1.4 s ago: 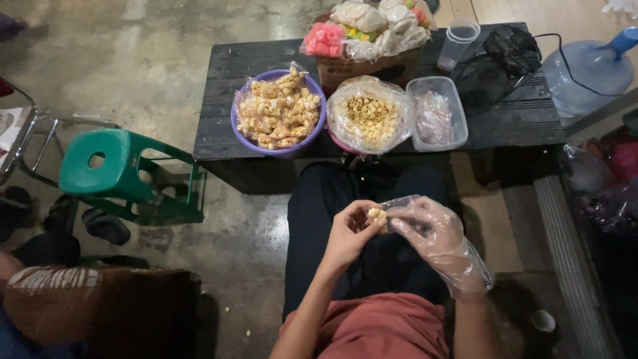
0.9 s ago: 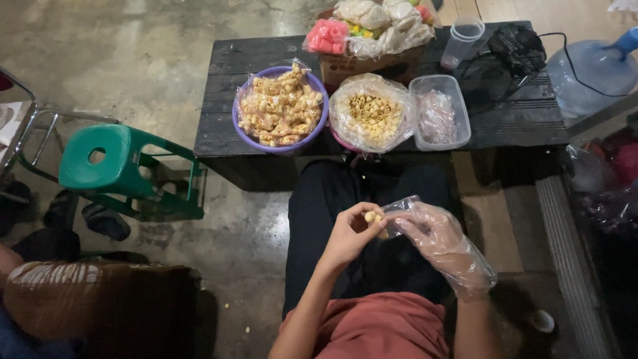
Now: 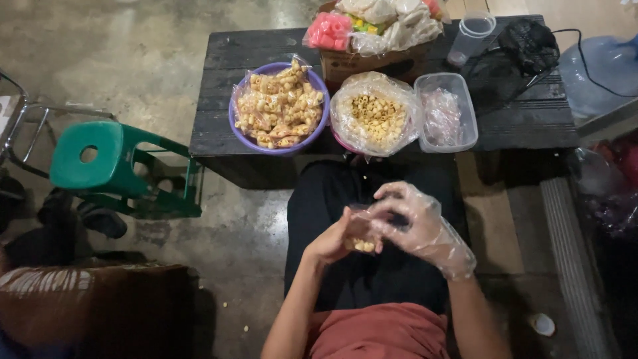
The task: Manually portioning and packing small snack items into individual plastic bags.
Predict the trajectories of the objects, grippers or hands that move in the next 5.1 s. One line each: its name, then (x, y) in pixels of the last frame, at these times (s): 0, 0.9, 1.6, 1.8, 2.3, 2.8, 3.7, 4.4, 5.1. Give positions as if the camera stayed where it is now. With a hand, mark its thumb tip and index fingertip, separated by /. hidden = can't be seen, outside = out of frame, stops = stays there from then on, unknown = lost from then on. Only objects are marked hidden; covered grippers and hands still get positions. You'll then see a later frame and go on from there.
small clear zip bag: (363, 232) (338, 200) (345, 198) (342, 198) (350, 195) (369, 233) (366, 246) (378, 242) (374, 242)
handful of small yellow puffed snacks: hidden hidden hidden hidden (385, 132) (391, 212) (379, 236) hidden hidden
left hand: (353, 202)/(387, 219) (320, 178)/(355, 175) (338, 182)/(352, 169) (338, 185)/(350, 170) (361, 202)/(351, 176) (397, 245)/(377, 205) (395, 253)/(376, 215) (405, 256)/(386, 213) (397, 251)/(378, 208)
right hand: (372, 225)/(372, 215) (360, 115)/(361, 112) (355, 123)/(353, 119) (354, 115)/(356, 112) (382, 148)/(377, 131) (381, 218)/(385, 203) (380, 237)/(375, 228) (403, 230)/(387, 206) (380, 244)/(385, 242)

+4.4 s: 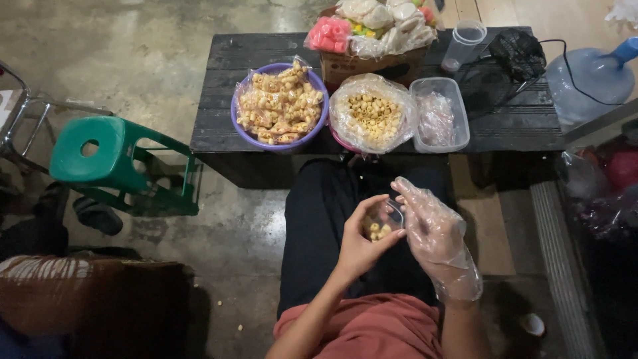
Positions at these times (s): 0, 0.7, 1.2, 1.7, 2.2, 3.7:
small clear zip bag: (381, 222) (377, 222) (390, 208) (389, 210) (381, 207) (366, 231)
left hand: (408, 235)/(389, 195) (399, 232)/(382, 190) (387, 216)/(377, 195) (389, 221)/(378, 193) (382, 215)/(370, 192) (353, 207)/(391, 213)
right hand: (407, 205)/(393, 181) (385, 221)/(389, 220) (401, 213)/(406, 211) (401, 218)/(401, 213) (398, 213)/(399, 212) (384, 233)/(384, 227)

